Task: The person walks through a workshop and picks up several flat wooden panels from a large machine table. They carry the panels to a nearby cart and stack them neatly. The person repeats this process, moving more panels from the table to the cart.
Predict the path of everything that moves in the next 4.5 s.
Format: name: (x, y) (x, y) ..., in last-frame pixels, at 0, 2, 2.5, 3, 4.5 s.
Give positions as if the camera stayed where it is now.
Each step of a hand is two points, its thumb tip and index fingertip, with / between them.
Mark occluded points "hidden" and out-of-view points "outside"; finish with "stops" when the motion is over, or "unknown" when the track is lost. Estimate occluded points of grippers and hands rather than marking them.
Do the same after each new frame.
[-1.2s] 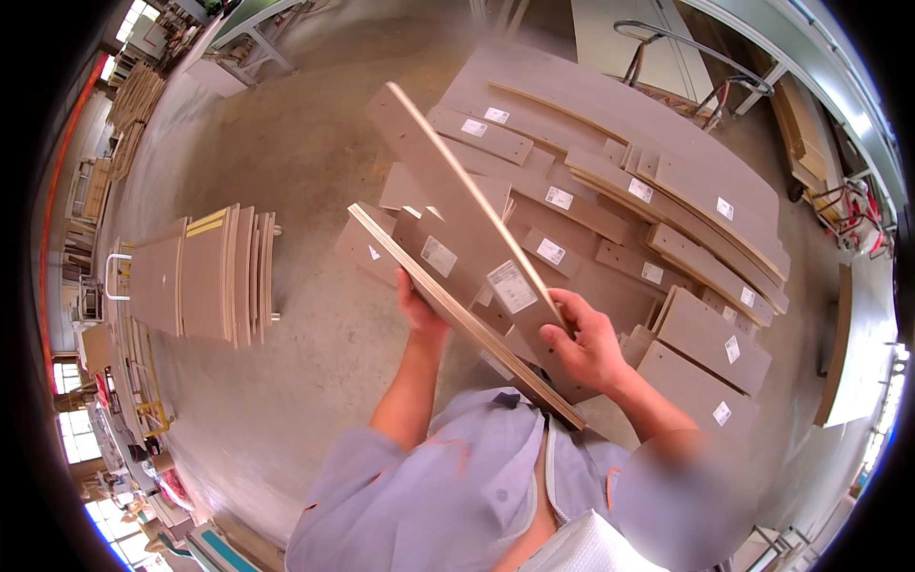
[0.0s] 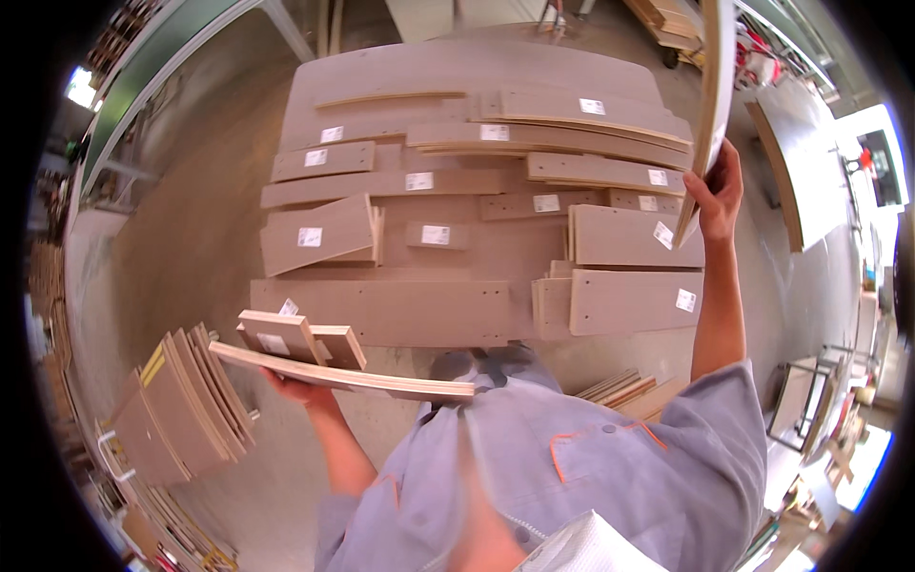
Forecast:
long narrow wooden panel: (711, 107) (601, 167) stops
long narrow wooden panel: (340, 378) (401, 332) (364, 370) (361, 351) (606, 169)
small rectangular wooden panel: (337, 346) (375, 246) (520, 241) (503, 256) (503, 256)
short narrow wooden panel: (277, 336) (306, 264) (319, 339) (328, 320) (343, 341)
left hand: (261, 368)/(265, 338) (316, 313)/(329, 283) (287, 361)/(297, 335) (289, 339)/(300, 319) (309, 333)/(321, 319)
right hand: (689, 175)/(710, 135) (424, 210)/(426, 213) (536, 217)/(546, 215) (477, 266)/(474, 229) (688, 214)/(679, 186)

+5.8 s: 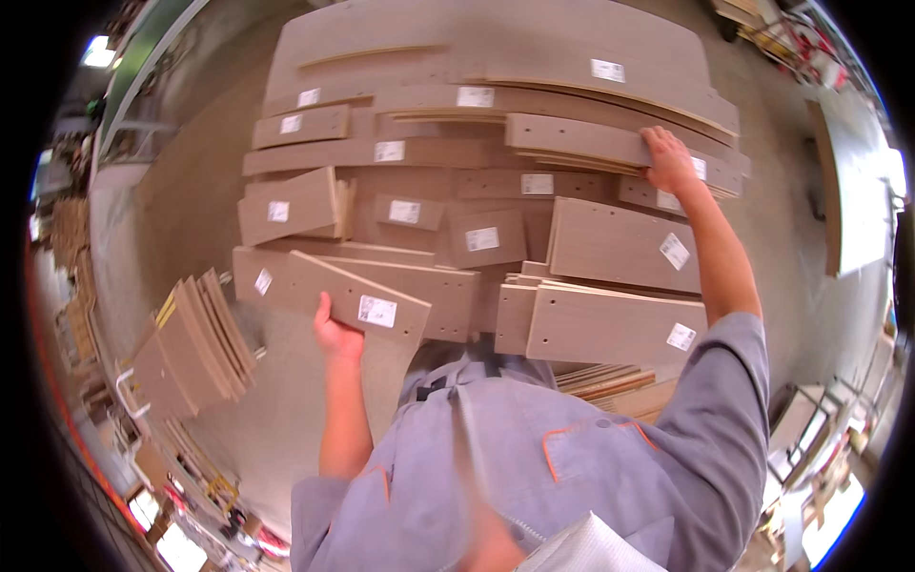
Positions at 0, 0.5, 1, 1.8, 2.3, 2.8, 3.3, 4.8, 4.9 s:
long narrow wooden panel: (622, 147) (644, 162) stops
short narrow wooden panel: (357, 297) (443, 215) (727, 342) (746, 245) (732, 226) (781, 216) (774, 95) outside outside
long medium-width wooden panel: (603, 70) (603, 70) (603, 70) (603, 70) (603, 70) (603, 70) (603, 70) (627, 74) (626, 56)
left hand: (322, 293)/(337, 281) (390, 201)/(420, 184) (672, 331)/(675, 313) (667, 339)/(645, 307) (660, 345)/(615, 339) (661, 340)/(619, 334) (668, 346)/(627, 339) (679, 94)/(676, 121) (685, 82)/(682, 107)
right hand: (651, 172)/(645, 131) (658, 287)/(667, 258) (742, 372)/(734, 366) (770, 271)/(764, 264) (753, 234)/(745, 228) (810, 214)/(802, 210) (814, 118)/(801, 111) outside outside

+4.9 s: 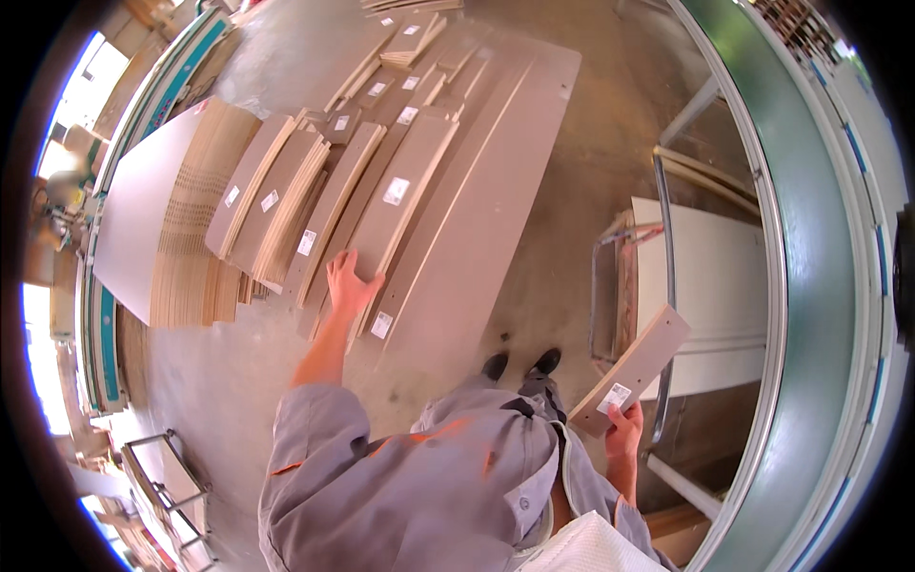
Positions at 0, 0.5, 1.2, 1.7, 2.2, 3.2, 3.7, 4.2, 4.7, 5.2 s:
short narrow wooden panel: (631, 372) (651, 187) (501, 43) (462, 44) stops
long medium-width wooden panel: (393, 197) (481, 202) (508, 115) (508, 77) (501, 66) (490, 68) stops
left hand: (379, 277)/(354, 251) (470, 277)/(443, 250) (513, 177)/(492, 159) (522, 124)/(500, 111) (504, 102)/(485, 89) (559, 202)/(560, 219) (595, 326)/(592, 332) (554, 205)/(550, 214) (564, 73)/(554, 77) (558, 15)/(550, 19)
right hand: (612, 407)/(620, 389) (656, 230)/(651, 216) (511, 56)/(515, 58) (470, 71)/(474, 77) (521, 63)/(497, 59) (517, 94)/(494, 89) (539, 195)/(513, 202) (570, 120)/(559, 119) (614, 79)/(612, 82) (590, 23)/(590, 25)

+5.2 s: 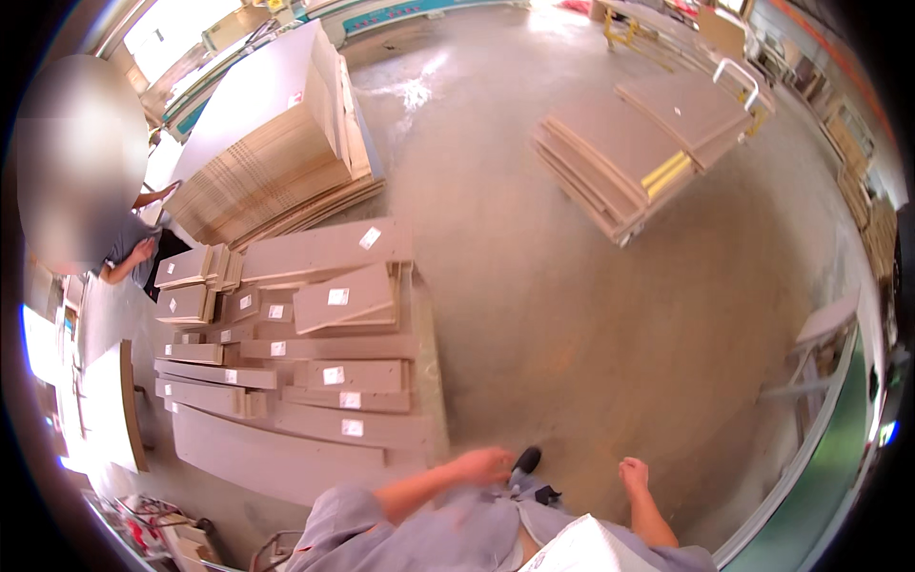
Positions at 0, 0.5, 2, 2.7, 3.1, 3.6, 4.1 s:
left hand: (509, 470)/(510, 455) (535, 307)/(530, 298) (438, 58)/(435, 63) (440, 17)/(438, 21) (446, 11)/(444, 15) (437, 9)/(436, 12) outside
right hand: (621, 466)/(620, 466) (624, 327)/(623, 327) (515, 58)/(515, 60) (504, 37)/(505, 40) (498, 23)/(500, 24) (479, 0)/(480, 2) outside

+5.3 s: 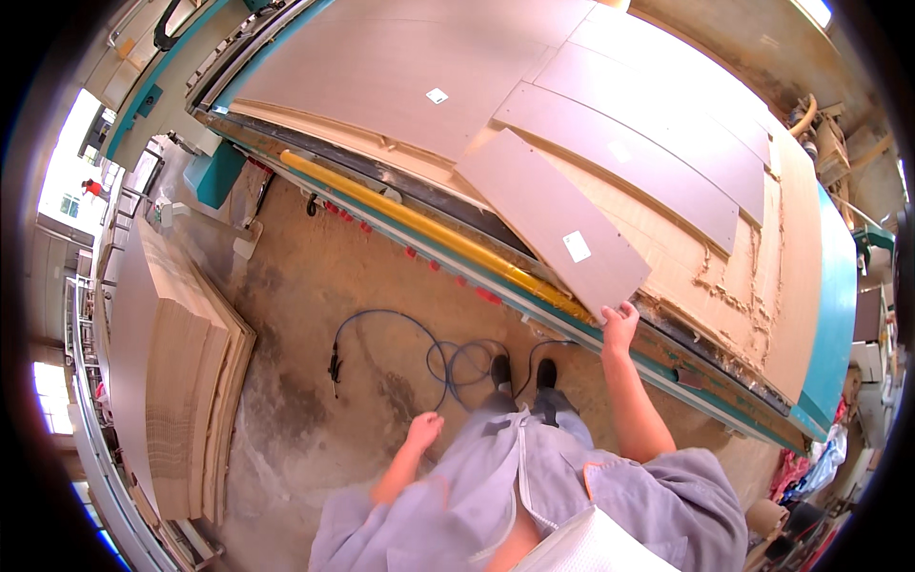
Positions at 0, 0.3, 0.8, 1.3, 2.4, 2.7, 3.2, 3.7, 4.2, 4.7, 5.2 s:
wide rectangular wooden panel: (555, 222) (562, 227) (620, 262) (704, 275) (299, 528) (244, 511) (187, 514) (195, 485) (191, 539) (181, 559) (176, 564)
left hand: (441, 418)/(439, 426) (499, 337)/(504, 341) (516, 208)/(542, 203) (570, 148)/(599, 152) (252, 548)/(245, 535) (253, 547)/(248, 539) (273, 548)/(268, 548) outside outside outside outside
right hand: (608, 304)/(622, 299) (614, 289)/(609, 286) (654, 366)/(653, 336) (696, 402)/(701, 371) (335, 503)/(333, 492) (268, 510)/(268, 503) (188, 516)/(187, 508) (187, 482)/(192, 477) (187, 534)/(188, 532) (177, 554)/(177, 551) (176, 555)/(177, 553)

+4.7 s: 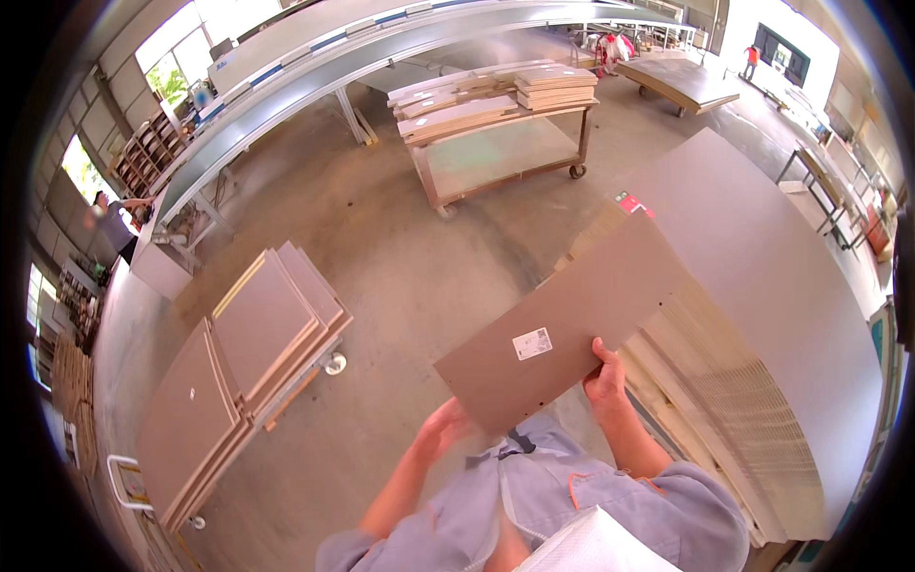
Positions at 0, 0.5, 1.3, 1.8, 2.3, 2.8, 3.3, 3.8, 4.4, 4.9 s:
wide rectangular wooden panel: (565, 326) (483, 179) (450, 115) (453, 116) (456, 121) (457, 122) (457, 122) hidden hidden hidden
left hand: (449, 411)/(465, 400) (422, 220)/(426, 217) (406, 133)/(408, 138) (409, 139)/(403, 146) (415, 150)/(417, 138) (416, 146)/(417, 135) (451, 189)/(465, 191) (494, 254)/(498, 255) (609, 544)/(615, 540) (610, 518)/(603, 523)
right hand: (597, 338)/(595, 328) (512, 196)/(512, 196) (483, 126)/(481, 129) (480, 130)/(481, 136) (472, 142)/(475, 149) (475, 146)/(484, 156) (489, 283)/(492, 287) (388, 395)/(385, 394) (436, 483)/(439, 482) outside

